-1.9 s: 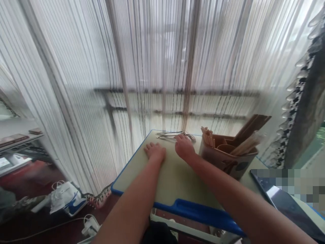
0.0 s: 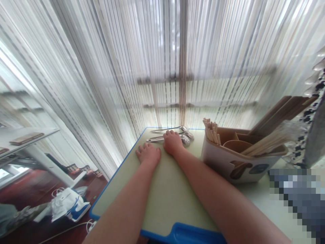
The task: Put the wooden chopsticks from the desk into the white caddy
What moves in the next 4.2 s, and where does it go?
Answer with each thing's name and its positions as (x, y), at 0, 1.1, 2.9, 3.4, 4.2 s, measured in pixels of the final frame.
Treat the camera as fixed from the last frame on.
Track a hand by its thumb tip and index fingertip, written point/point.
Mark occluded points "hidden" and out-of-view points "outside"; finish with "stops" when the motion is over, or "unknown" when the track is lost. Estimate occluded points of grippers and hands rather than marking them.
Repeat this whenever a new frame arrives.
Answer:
right hand: (165, 141)/(165, 138) (169, 140)/(169, 140) (306, 205)/(241, 160) unknown

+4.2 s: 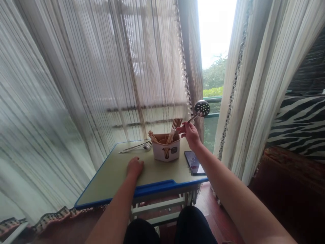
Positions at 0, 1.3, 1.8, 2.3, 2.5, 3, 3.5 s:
metal slotted ladle: (196, 115) (186, 132) stops
plastic-wrapped bundle of light wooden chopsticks: (171, 136) (171, 136) (172, 136) (166, 136) (164, 134) (166, 130) (162, 137)
right hand: (186, 121)/(183, 125) (179, 137)/(179, 135) (170, 139)/(174, 135) (162, 136)/(164, 137) (162, 133)/(162, 133) (162, 128)/(161, 128) (156, 136)/(158, 137)

